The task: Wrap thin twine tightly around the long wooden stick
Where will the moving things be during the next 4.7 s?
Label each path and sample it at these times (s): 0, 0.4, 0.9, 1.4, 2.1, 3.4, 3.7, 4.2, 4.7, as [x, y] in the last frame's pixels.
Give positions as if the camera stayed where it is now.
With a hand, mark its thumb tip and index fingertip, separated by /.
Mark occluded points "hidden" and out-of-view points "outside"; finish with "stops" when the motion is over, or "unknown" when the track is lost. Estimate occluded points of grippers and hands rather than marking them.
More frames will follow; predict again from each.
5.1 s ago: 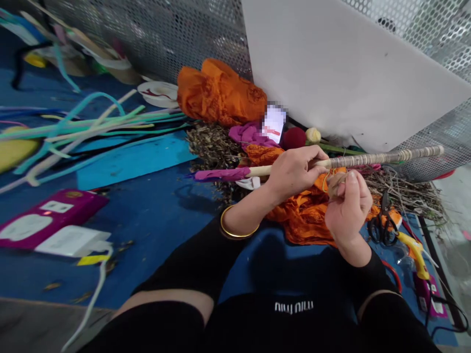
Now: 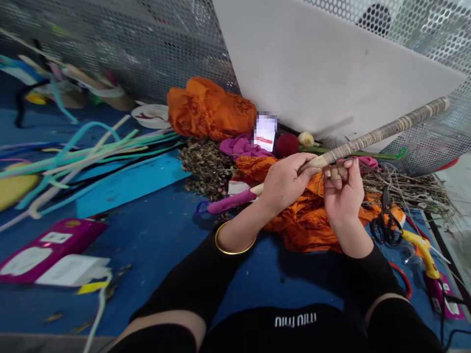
long wooden stick with magenta-wrapped end: [313, 164] [313, 170] [309, 172] [310, 177] [308, 177] [301, 166] [301, 168] [305, 159] [307, 160]
thin beige twine: [336, 172] [330, 179] [339, 180] [338, 181] [337, 180] [342, 177] [342, 172] [326, 168] [320, 172]
left hand: [319, 168]/[319, 160] [322, 170]/[321, 163] [314, 172]/[319, 169] [317, 179]/[317, 178] [317, 176]/[315, 182] [304, 168]/[312, 162] [302, 172]/[312, 161] [306, 164]/[314, 150] [314, 161]/[318, 153]
right hand: [356, 153]/[345, 168] [352, 155]/[347, 171] [356, 159]/[346, 171] [340, 160]/[348, 173] [347, 161]/[348, 168] [415, 162]/[413, 167] [404, 151]/[404, 161] [326, 162]/[325, 165] [338, 181]/[325, 191]

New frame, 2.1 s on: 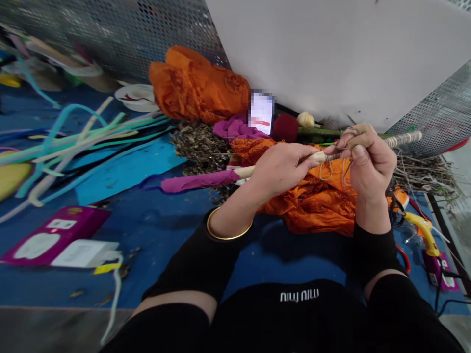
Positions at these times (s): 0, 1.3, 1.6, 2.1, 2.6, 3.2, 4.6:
long wooden stick with magenta-wrapped end: [309, 160] [301, 148] [301, 149] [305, 140] [308, 141] [314, 148] [313, 161]
thin beige twine: [341, 162] [345, 160] [344, 155] [328, 150] [322, 152] [328, 157] [338, 160]
left hand: [318, 158]/[316, 165] [305, 150]/[313, 144] [302, 154]/[313, 142] [307, 144]/[315, 129] [315, 142]/[320, 132] [321, 147]/[322, 141] [318, 161]/[324, 155]
right hand: [352, 140]/[352, 148] [427, 141]/[424, 146] [414, 130]/[412, 141] [328, 143]/[327, 147] [342, 161]/[327, 173] [337, 157]/[325, 176] [340, 140]/[337, 156]

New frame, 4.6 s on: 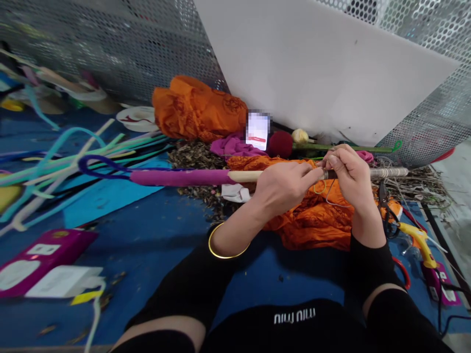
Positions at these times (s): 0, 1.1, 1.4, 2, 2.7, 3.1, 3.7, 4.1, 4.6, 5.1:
long wooden stick with magenta-wrapped end: [306, 176] [294, 164] [297, 164] [293, 151] [302, 161] [303, 164] [300, 162] [299, 158] [293, 157] [300, 168]
thin beige twine: [330, 175] [337, 170] [336, 166] [319, 163] [318, 169] [316, 174] [316, 172] [315, 172] [316, 172] [323, 177]
left hand: [311, 175]/[317, 170] [297, 166]/[307, 157] [300, 166]/[307, 153] [298, 155]/[303, 141] [304, 167]/[311, 156] [305, 166]/[313, 157] [306, 165]/[310, 159] [301, 162]/[306, 155] [297, 160]/[302, 151] [303, 168]/[307, 168]
right hand: [330, 156]/[328, 171] [413, 142]/[411, 151] [372, 152]/[379, 157] [322, 165]/[315, 177] [325, 155]/[322, 175] [328, 162]/[324, 182] [331, 159]/[327, 179] [325, 160]/[321, 177] [328, 169]/[318, 180] [335, 166]/[327, 174]

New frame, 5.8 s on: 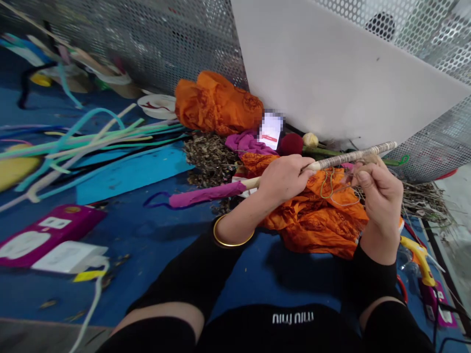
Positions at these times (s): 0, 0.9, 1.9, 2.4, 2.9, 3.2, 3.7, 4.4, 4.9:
long wooden stick with magenta-wrapped end: [306, 170] [308, 178] [305, 168] [308, 167] [308, 156] [313, 162] [321, 171] [316, 172] [315, 176]
thin beige twine: [340, 179] [339, 174] [346, 174] [338, 175] [324, 168] [330, 177] [332, 183] [340, 181] [340, 183]
left hand: [310, 170]/[313, 171] [310, 179]/[313, 180] [308, 171]/[317, 165] [311, 172]/[318, 161] [311, 161]/[318, 147] [320, 167]/[325, 160] [325, 172]/[329, 165] [318, 175]/[321, 174] [319, 180]/[320, 176]
right hand: [357, 172]/[351, 189] [347, 164]/[342, 178] [383, 159]/[377, 173] [379, 162]/[378, 165] [321, 170]/[317, 180] [348, 179]/[335, 190] [334, 191]/[325, 205] [354, 175]/[342, 188] [353, 168]/[343, 179]

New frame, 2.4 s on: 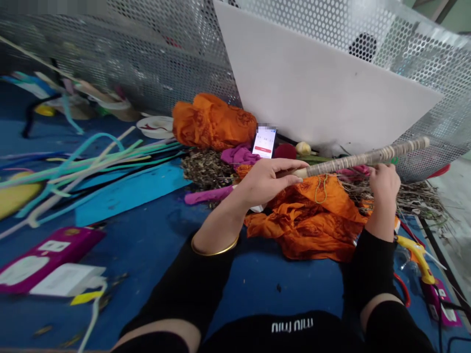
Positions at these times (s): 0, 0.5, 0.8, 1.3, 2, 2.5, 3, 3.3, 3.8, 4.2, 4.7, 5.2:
long wooden stick with magenta-wrapped end: [299, 174] [298, 163] [304, 169] [312, 176] [308, 177] [307, 182] [305, 186] [304, 186] [296, 174] [298, 177] [297, 168] [298, 166]
thin beige twine: [331, 179] [313, 173] [318, 182] [319, 187] [327, 184] [329, 186] [327, 184] [327, 186] [333, 177] [333, 181] [331, 179] [329, 175]
left hand: [301, 178]/[308, 167] [301, 168]/[307, 154] [310, 172]/[315, 165] [316, 177]/[320, 170] [310, 180]/[313, 179] [311, 185]/[313, 181] [308, 187]/[315, 181] [312, 188]/[321, 179] [302, 176]/[310, 168] [297, 182]/[306, 171] [300, 172]/[307, 159] [301, 171]/[307, 157]
right hand: [369, 163]/[368, 167] [310, 175]/[309, 185] [334, 182]/[324, 194] [321, 194]/[315, 208] [338, 178]/[331, 190] [338, 171]/[332, 182] [326, 167]/[325, 180] [325, 166]/[327, 180] [369, 160]/[366, 173] [395, 161]/[395, 168] [373, 155]/[368, 163] [388, 154]/[403, 152]

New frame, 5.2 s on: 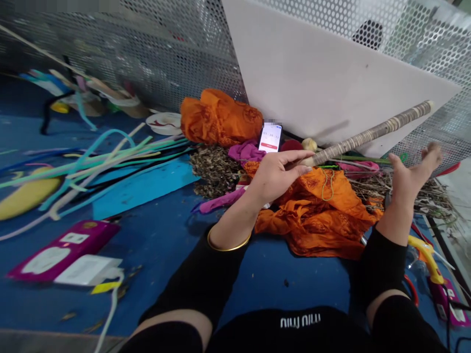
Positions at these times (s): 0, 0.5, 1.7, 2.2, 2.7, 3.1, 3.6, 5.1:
long wooden stick with magenta-wrapped end: [306, 163] [311, 166] [315, 173] [314, 174] [313, 173] [313, 175] [309, 179] [263, 131]
thin beige twine: [336, 173] [326, 179] [323, 185] [332, 183] [336, 182] [336, 179] [331, 179] [334, 152]
left hand: [309, 168]/[315, 154] [314, 172]/[321, 157] [319, 174]/[325, 168] [319, 175]/[319, 177] [317, 177]/[320, 174] [314, 178]/[318, 176] [315, 180]/[321, 174] [275, 136]/[273, 120]
right hand: [398, 151]/[414, 149] [320, 171]/[321, 168] [328, 183]/[318, 199] [346, 174]/[333, 183] [355, 166]/[340, 175] [349, 165]/[337, 174] [335, 163]/[331, 176] [378, 164]/[382, 170]

